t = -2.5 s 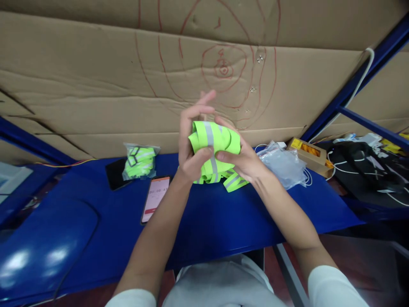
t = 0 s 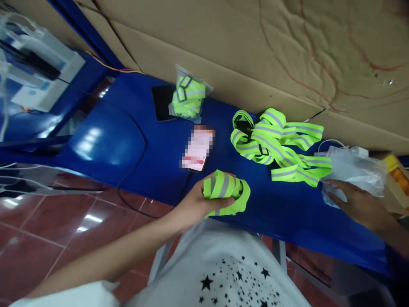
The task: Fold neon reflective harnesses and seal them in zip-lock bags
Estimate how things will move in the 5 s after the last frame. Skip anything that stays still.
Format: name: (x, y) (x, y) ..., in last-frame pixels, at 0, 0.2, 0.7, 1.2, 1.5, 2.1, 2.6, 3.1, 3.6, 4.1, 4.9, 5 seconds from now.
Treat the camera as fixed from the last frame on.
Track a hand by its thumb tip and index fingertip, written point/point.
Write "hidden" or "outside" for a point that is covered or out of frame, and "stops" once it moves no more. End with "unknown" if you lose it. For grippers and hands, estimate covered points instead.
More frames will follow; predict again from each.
neon reflective harness: (226, 193) (229, 199) (247, 192) (242, 186) (228, 185) (250, 193) (250, 178) (262, 182) (279, 196) (275, 191) (284, 190) (285, 194)
clear zip-lock bag: (353, 177) (368, 190) (403, 213) (398, 167) (324, 165) (295, 174) (289, 170) (289, 174) (289, 180) (285, 181) (276, 194) (275, 194)
left hand: (239, 202)/(235, 181) (240, 208)/(235, 182) (256, 198)/(248, 176) (248, 188)/(241, 171) (236, 183)/(225, 170) (258, 198)/(250, 184) (259, 180)/(248, 169) (265, 191)/(261, 167) (269, 202)/(293, 184) (270, 200)/(287, 195) (282, 206)/(275, 179) (282, 207)/(277, 185)

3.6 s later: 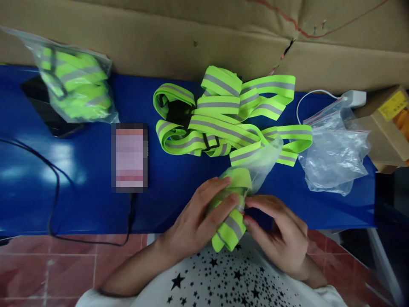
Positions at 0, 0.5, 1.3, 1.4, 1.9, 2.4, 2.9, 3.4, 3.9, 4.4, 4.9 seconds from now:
neon reflective harness: (230, 211) (229, 199) (242, 194) (244, 199) (243, 211) (241, 225) (230, 228) (217, 238) (217, 239) (213, 242) (209, 214)
clear zip-lock bag: (251, 175) (245, 178) (217, 218) (214, 219) (218, 215) (223, 224) (216, 225) (207, 235) (210, 240) (207, 243) (190, 226)
left hand: (226, 213)/(240, 197) (227, 210)/(241, 206) (237, 219)/(231, 180) (239, 220)/(235, 186) (242, 225)/(242, 193) (245, 237)/(250, 205) (233, 242)/(240, 216) (213, 253)/(231, 228) (215, 235)/(226, 220) (220, 249)/(224, 222) (214, 232)/(217, 192)
right hand: (247, 215)/(244, 203) (248, 215)/(248, 208) (249, 212)/(256, 179) (244, 219)/(248, 171) (249, 219)/(241, 202) (249, 226)/(234, 220) (239, 233)/(229, 225) (232, 247)/(222, 238) (225, 233)/(219, 229) (223, 239)/(218, 240) (221, 222)/(219, 202)

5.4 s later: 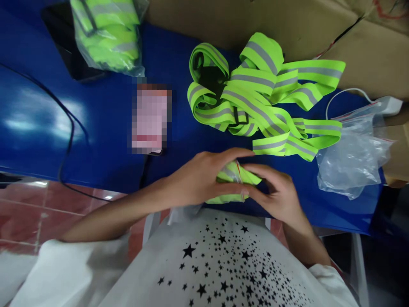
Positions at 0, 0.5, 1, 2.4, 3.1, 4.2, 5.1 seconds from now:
neon reflective harness: (231, 181) (244, 169) (217, 170) (213, 182) (223, 177) (236, 164) (235, 186)
clear zip-lock bag: (223, 184) (246, 168) (217, 170) (211, 182) (223, 172) (237, 161) (236, 181)
left hand: (250, 189)/(253, 155) (268, 185)/(279, 146) (242, 177)/(243, 151) (240, 171)/(236, 172) (238, 171)/(244, 138) (232, 136)/(242, 138) (246, 161)/(255, 156)
right hand: (245, 185)/(243, 174) (250, 176)/(249, 169) (248, 177)/(238, 166) (241, 187)/(239, 183) (253, 182)/(246, 169) (269, 157)/(273, 160) (252, 164)/(254, 163)

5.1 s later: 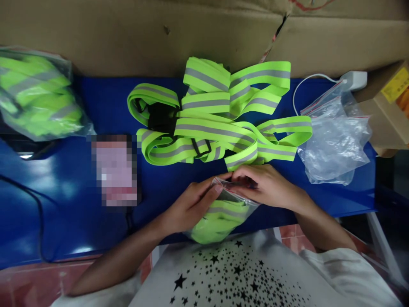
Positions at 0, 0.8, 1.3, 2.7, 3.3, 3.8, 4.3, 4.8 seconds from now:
neon reflective harness: (219, 218) (216, 218) (216, 218) (214, 220) (214, 213) (213, 213) (216, 213) (179, 215)
clear zip-lock bag: (219, 212) (214, 213) (216, 212) (213, 214) (212, 209) (212, 209) (215, 209) (183, 207)
left hand: (222, 189)/(233, 176) (218, 180)/(222, 184) (215, 181)/(217, 183) (223, 190)/(222, 189) (217, 184)/(214, 184) (218, 184)/(216, 183) (209, 178)/(221, 181) (165, 242)/(147, 194)
right hand: (231, 188)/(234, 183) (230, 198)/(227, 181) (229, 192)/(231, 188) (226, 194)/(230, 193) (237, 192)/(240, 190) (234, 191)/(237, 190) (240, 191)/(242, 192) (245, 190)/(231, 183)

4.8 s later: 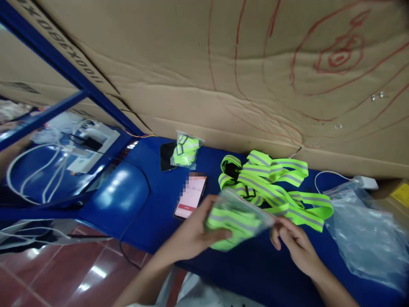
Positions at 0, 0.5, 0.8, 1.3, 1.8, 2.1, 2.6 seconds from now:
neon reflective harness: (233, 226) (199, 150) stops
clear zip-lock bag: (236, 222) (201, 147) stops
neon reflective harness with black buckle: (262, 189) (262, 189) (262, 189) (262, 189) (260, 191) (268, 195) (271, 203)
left hand: (229, 232)/(224, 203) (203, 144)/(194, 137) (209, 155)/(204, 142) (232, 177)/(241, 166) (218, 173)/(242, 170) (237, 173)/(247, 164) (255, 205)/(265, 185)
right hand: (277, 229)/(265, 225) (263, 226)/(255, 226) (261, 230)/(253, 228) (260, 228)/(254, 228) (259, 229)/(252, 228) (271, 257)/(258, 250) (272, 210)/(265, 174)

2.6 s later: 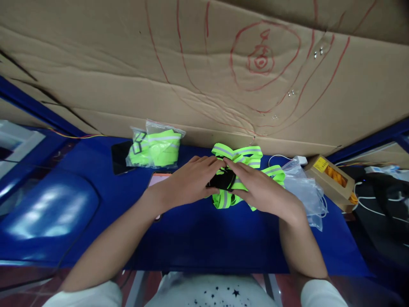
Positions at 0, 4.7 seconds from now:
neon reflective harness with black buckle: (230, 183) (228, 199)
right hand: (232, 190)/(222, 159) (299, 197)/(297, 173)

